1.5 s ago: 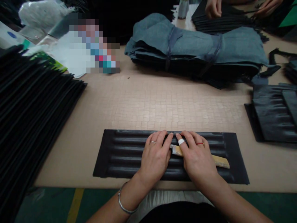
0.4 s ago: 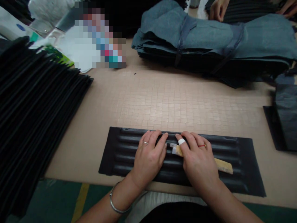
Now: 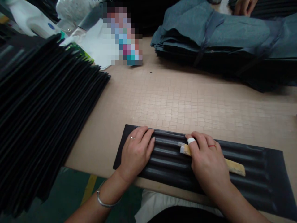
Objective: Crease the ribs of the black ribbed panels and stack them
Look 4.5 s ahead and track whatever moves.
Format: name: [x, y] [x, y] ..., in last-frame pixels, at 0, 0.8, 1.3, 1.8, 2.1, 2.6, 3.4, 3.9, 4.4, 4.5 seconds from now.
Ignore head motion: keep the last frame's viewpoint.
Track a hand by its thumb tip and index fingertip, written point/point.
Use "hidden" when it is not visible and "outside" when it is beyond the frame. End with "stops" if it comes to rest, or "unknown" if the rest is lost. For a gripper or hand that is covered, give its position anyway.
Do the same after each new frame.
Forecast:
black ribbed panel: [195, 166] [190, 163] [193, 163] [189, 163] [191, 164] [195, 164] [195, 161] [194, 164] [196, 165] [196, 167]
flat wooden creasing tool: [212, 159] [165, 147] [196, 153] [244, 162] [280, 173] [241, 166] [238, 164] [233, 165] [253, 167] [268, 171]
left hand: [155, 139]/[156, 131] [139, 140]/[144, 131] [142, 138]/[145, 130] [142, 137]/[145, 129] [141, 137]/[143, 128] [204, 147]/[206, 140] [143, 137]/[149, 132] [156, 138]/[161, 133] [147, 136]/[154, 132] [140, 136]/[147, 130]
right hand: [193, 147]/[186, 137] [146, 140]/[147, 136] [179, 143]/[176, 136] [225, 150]/[217, 141] [260, 160]/[250, 148] [222, 152]/[216, 144] [223, 156]/[217, 144] [212, 151]/[206, 142] [232, 154]/[224, 144] [246, 159]/[240, 147]

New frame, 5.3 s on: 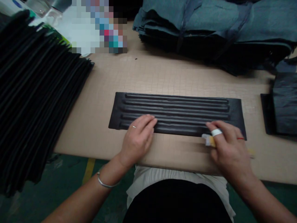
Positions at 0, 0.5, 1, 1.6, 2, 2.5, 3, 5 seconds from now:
black ribbed panel: [177, 115] [177, 115] [176, 116] [176, 119] [174, 119] [172, 115] [170, 115] [177, 118]
flat wooden creasing tool: [228, 147] [205, 153] [196, 153] [177, 151] [158, 147] [187, 150] [235, 157] hidden
left hand: [151, 131]/[158, 120] [167, 142]/[173, 134] [165, 144]/[170, 134] [139, 142]/[145, 132] [127, 142]/[135, 131] [128, 140]/[135, 130] [128, 139]/[135, 129] [107, 130]/[115, 124]
right hand: [213, 139]/[207, 124] [190, 146]/[181, 134] [182, 146]/[174, 133] [162, 145]/[155, 134] [141, 143]/[137, 135] [171, 144]/[166, 132] [223, 151]/[209, 136] unknown

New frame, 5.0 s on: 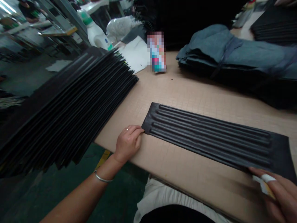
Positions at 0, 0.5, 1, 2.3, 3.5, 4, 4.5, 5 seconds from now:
black ribbed panel: [207, 138] [202, 143] [200, 144] [200, 144] [200, 145] [194, 141] [195, 143] [201, 147]
flat wooden creasing tool: hidden outside [213, 122] [232, 131] [189, 127] [201, 132] outside [231, 142]
left hand: [141, 132]/[147, 129] [163, 124]/[164, 111] [162, 121]/[162, 107] stops

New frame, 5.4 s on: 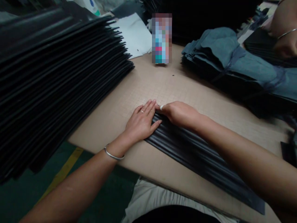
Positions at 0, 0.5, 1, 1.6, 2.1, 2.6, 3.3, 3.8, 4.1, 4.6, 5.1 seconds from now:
black ribbed panel: [197, 150] [193, 147] [198, 151] [189, 142] [181, 140] [194, 149] [192, 148] [190, 146] [192, 149] [199, 146] [191, 143]
flat wooden creasing tool: [179, 115] [258, 149] [284, 170] [177, 130] [272, 185] [281, 183] [182, 121] [180, 128] [179, 132] [177, 139] [244, 181]
left hand: [160, 121]/[158, 104] [160, 119]/[157, 103] [157, 114]/[159, 104] [154, 109]/[158, 103] stops
right hand: [161, 115]/[162, 114] [223, 146]/[215, 143] [259, 164]/[241, 148] [158, 122]/[154, 113] [251, 175]/[221, 151] [261, 172]/[237, 154] [162, 123]/[165, 120] unknown

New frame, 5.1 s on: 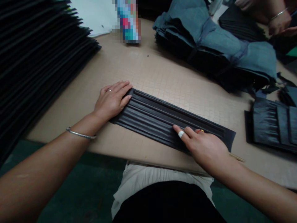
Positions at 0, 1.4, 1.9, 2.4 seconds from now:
black ribbed panel: [171, 124] [173, 130] [173, 126] [179, 125]
flat wooden creasing tool: [211, 146] [158, 110] [236, 149] [200, 145]
right hand: [194, 139]/[175, 127] [142, 114]/[139, 115] [230, 148]/[207, 141] [176, 138]/[161, 126]

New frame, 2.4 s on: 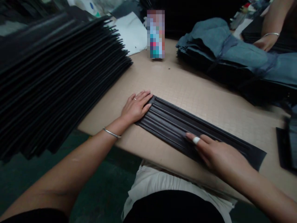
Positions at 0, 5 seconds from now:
flat wooden creasing tool: [218, 156] outside
right hand: [191, 145]/[177, 132] [290, 216]/[275, 210]

